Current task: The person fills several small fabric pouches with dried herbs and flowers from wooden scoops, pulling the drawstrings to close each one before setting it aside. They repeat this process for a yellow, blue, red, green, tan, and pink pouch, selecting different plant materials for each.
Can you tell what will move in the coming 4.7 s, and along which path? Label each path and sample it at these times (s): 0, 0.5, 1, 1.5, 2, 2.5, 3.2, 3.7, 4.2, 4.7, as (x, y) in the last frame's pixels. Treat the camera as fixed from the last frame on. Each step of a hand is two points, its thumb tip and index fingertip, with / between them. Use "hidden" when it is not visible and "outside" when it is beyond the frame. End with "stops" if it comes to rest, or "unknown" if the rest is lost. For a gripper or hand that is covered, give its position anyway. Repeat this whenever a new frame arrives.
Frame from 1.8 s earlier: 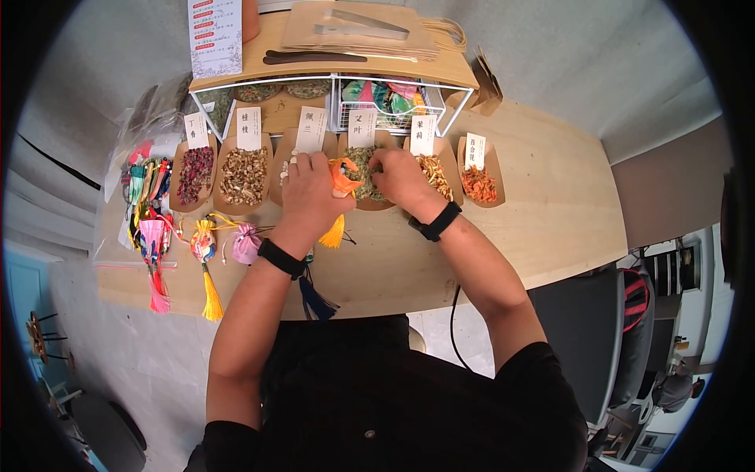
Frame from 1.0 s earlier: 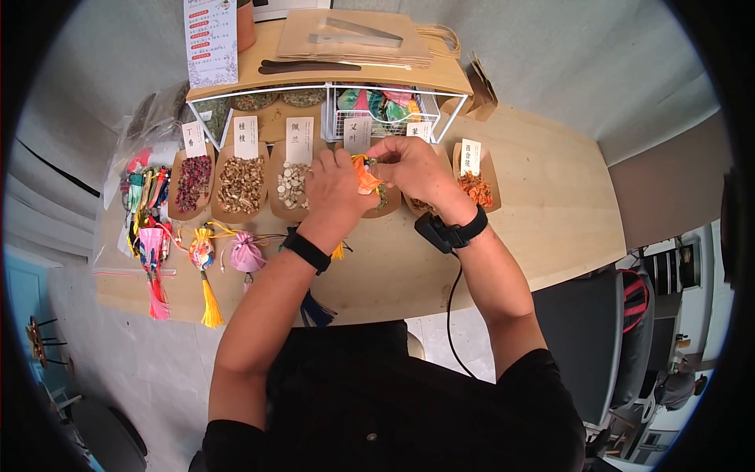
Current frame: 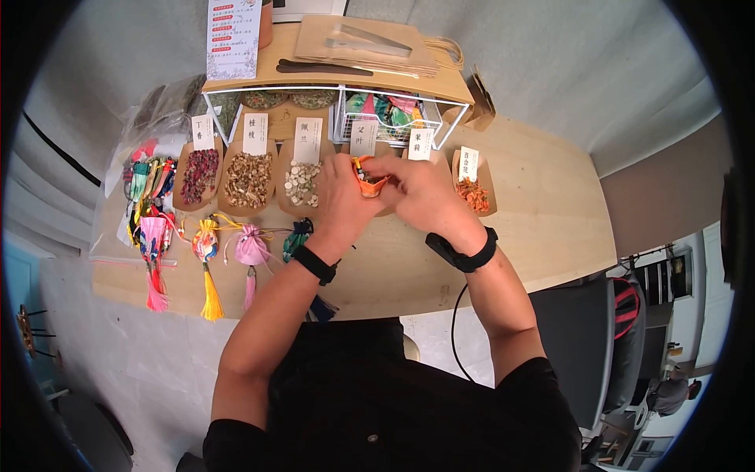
orange floral pouch with yellow tassel: (369, 179) (363, 185) (362, 186) (379, 206) (387, 221) (394, 233) (395, 240) (392, 268) (357, 282) (353, 250)
left hand: (385, 191)/(355, 167) (381, 193)/(347, 173) (378, 202)/(342, 173) (376, 238)/(360, 200) (368, 238)/(361, 234) (379, 241)/(386, 251) (379, 253)/(377, 270) (337, 325)/(316, 335) (311, 300)/(300, 310) (316, 246)/(308, 239)
right hand: (387, 185)/(371, 167) (378, 197)/(365, 176) (388, 207)/(391, 189) (404, 215)/(401, 214) (411, 221)/(406, 219) (413, 229)/(408, 225) (416, 234)/(414, 233) (439, 230)/(440, 231) (406, 262)/(406, 269) (395, 234)/(396, 231)

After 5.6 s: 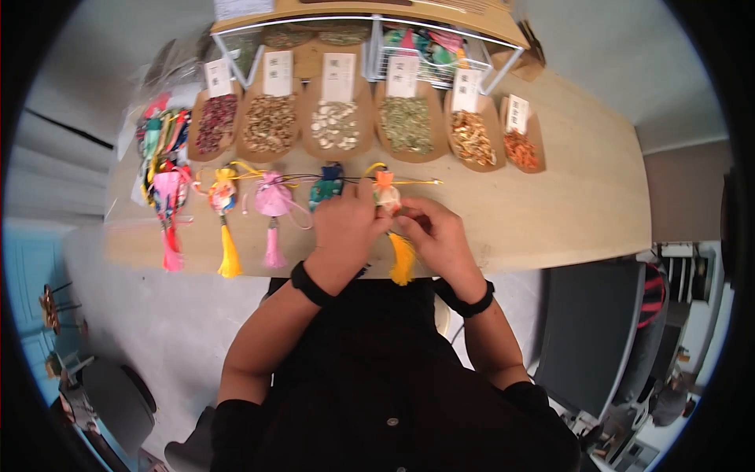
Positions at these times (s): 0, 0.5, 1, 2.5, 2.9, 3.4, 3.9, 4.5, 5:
pink and blue pouch with pink tassel: (169, 189) (169, 189) (170, 185) (155, 193) (127, 202) (246, 206) (336, 201) (375, 196) (415, 201)
left hand: (389, 211)/(368, 200) (199, 199)/(194, 200) (183, 195)/(150, 182) (165, 198)/(134, 182) (142, 206)/(97, 186) (260, 225)/(200, 168) (339, 218)/(312, 159) (379, 221)/(359, 157) (421, 230)/(402, 172)
right hand: (404, 219)/(407, 202) (453, 204)/(455, 219) (465, 206)/(466, 230) (420, 202)/(424, 227) (417, 204)/(418, 215) (307, 226)/(299, 191) (356, 204)/(363, 188) (399, 200)/(407, 195) (419, 222)/(429, 209)

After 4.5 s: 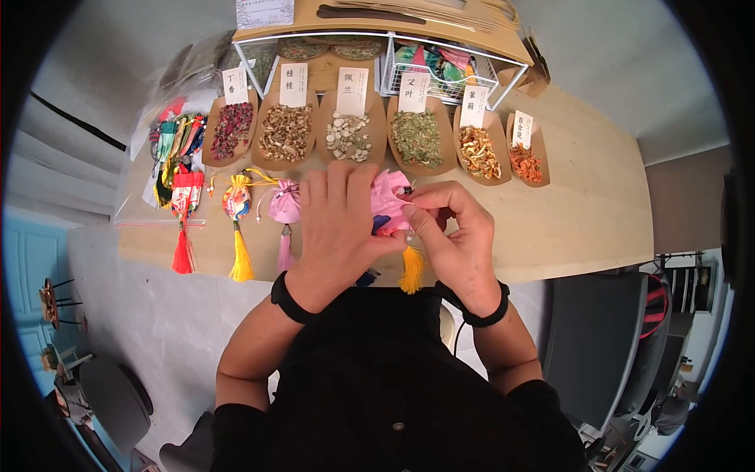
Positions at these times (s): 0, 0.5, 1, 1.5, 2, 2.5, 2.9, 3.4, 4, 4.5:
pink and blue pouch with pink tassel: (388, 204) (431, 209) (443, 200) (433, 193) (437, 185) (450, 196) (474, 199) (484, 193) (484, 164) (479, 157)
left hand: (391, 229)/(374, 167) (430, 239)/(414, 183) (430, 231)/(418, 183) (430, 218)/(406, 183) (439, 209)/(418, 159) (423, 229)/(425, 168) (461, 235)/(453, 169) (463, 219)/(460, 176) (463, 188)/(460, 145) (459, 185)/(454, 145)
right hand: (411, 209)/(419, 204) (430, 230)/(439, 218) (454, 218)/(464, 177) (451, 239)/(442, 227) (470, 224)/(474, 194) (455, 207)/(466, 196) (454, 214)/(461, 200) (490, 199)/(490, 188) (489, 177)/(497, 151) (489, 163)/(496, 153)

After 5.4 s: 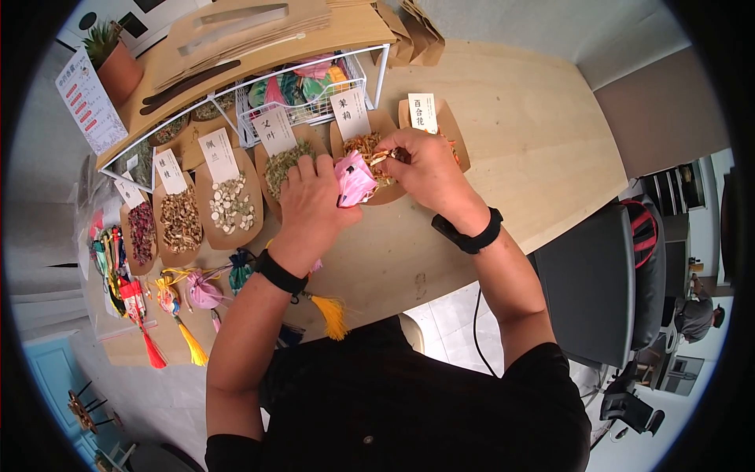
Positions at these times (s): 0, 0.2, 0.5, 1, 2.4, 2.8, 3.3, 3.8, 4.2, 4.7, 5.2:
pink and blue pouch with pink tassel: (354, 181) (359, 179) (367, 181) (348, 167) (357, 174) (361, 182) (335, 156) (320, 168) (327, 179) (340, 178) (354, 186)
pinch of dried yellow flowers: hidden hidden hidden hidden hidden hidden hidden hidden (355, 151) (368, 154) (359, 184)
left hand: (350, 210)/(330, 171) (351, 206)/(333, 164) (358, 207)/(343, 166) (352, 194)/(328, 153) (350, 205)/(332, 159) (358, 205)/(343, 157) (348, 186)/(320, 136) (329, 201)/(297, 163) (329, 209)/(303, 169) (337, 207)/(315, 167) (358, 207)/(340, 162)
right hand: (387, 165)/(384, 150) (385, 166)/(377, 153) (384, 167)/(373, 150) (393, 148)/(386, 136) (386, 167)/(373, 150) (378, 182)/(355, 172) (390, 142)/(380, 129) (358, 173)/(350, 149) (368, 164)/(362, 151) (373, 160)/(374, 148) (366, 191)/(352, 176)

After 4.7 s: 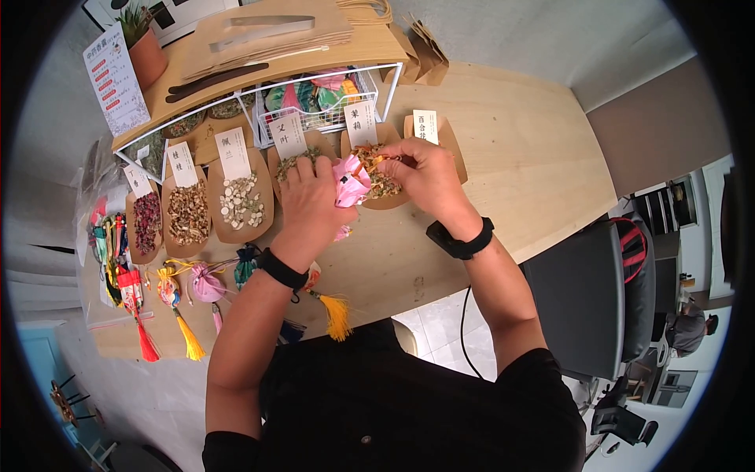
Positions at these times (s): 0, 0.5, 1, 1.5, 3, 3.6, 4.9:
pink and blue pouch with pink tassel: (350, 182) (365, 189) (364, 202) (334, 205) (406, 342) (352, 260) (355, 258)
pinch of dried yellow flowers: (379, 160) (373, 184) hidden hidden hidden hidden hidden
left hand: (346, 209)/(328, 170) (367, 209)/(353, 165) (381, 211)/(346, 175) (362, 229)/(315, 199) (332, 401)/(323, 402) (306, 275)/(293, 287) (147, 293)/(117, 290)
right hand: (382, 166)/(384, 155) (379, 190)/(367, 176) (356, 241)/(352, 205) (363, 254)/(373, 215) (456, 297)/(450, 296) (400, 229)/(396, 239) (415, 236)/(415, 226)

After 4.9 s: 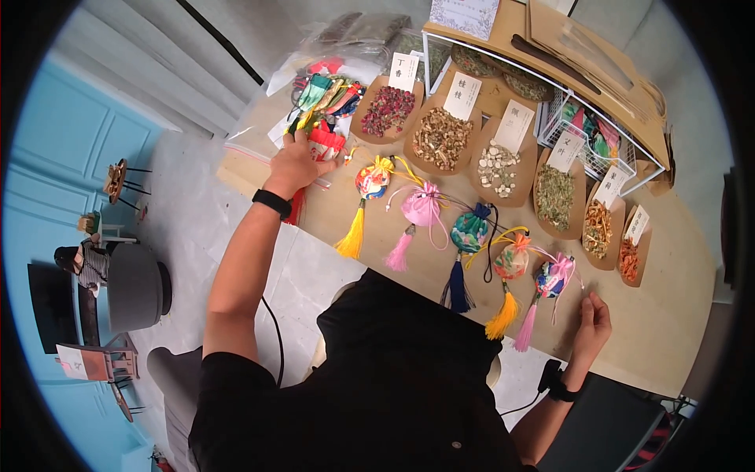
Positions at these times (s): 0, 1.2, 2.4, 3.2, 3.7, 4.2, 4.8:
red and white pouch with red tassel: (324, 143) (602, 306) (627, 272) (627, 251) stops
pinch of dried orange petals: hidden hidden (636, 264) (649, 257) (651, 255) hidden hidden
left hand: (337, 165)/(302, 138) (579, 309)/(607, 268) (613, 290)/(624, 253) (611, 260)/(618, 229) (616, 266)/(625, 232) stops
right hand: (588, 300)/(591, 293) (584, 345)/(619, 322) (632, 268)/(642, 257) (645, 259)/(647, 254) (646, 260)/(646, 251) (662, 259)/(662, 247) (626, 270)/(633, 268)

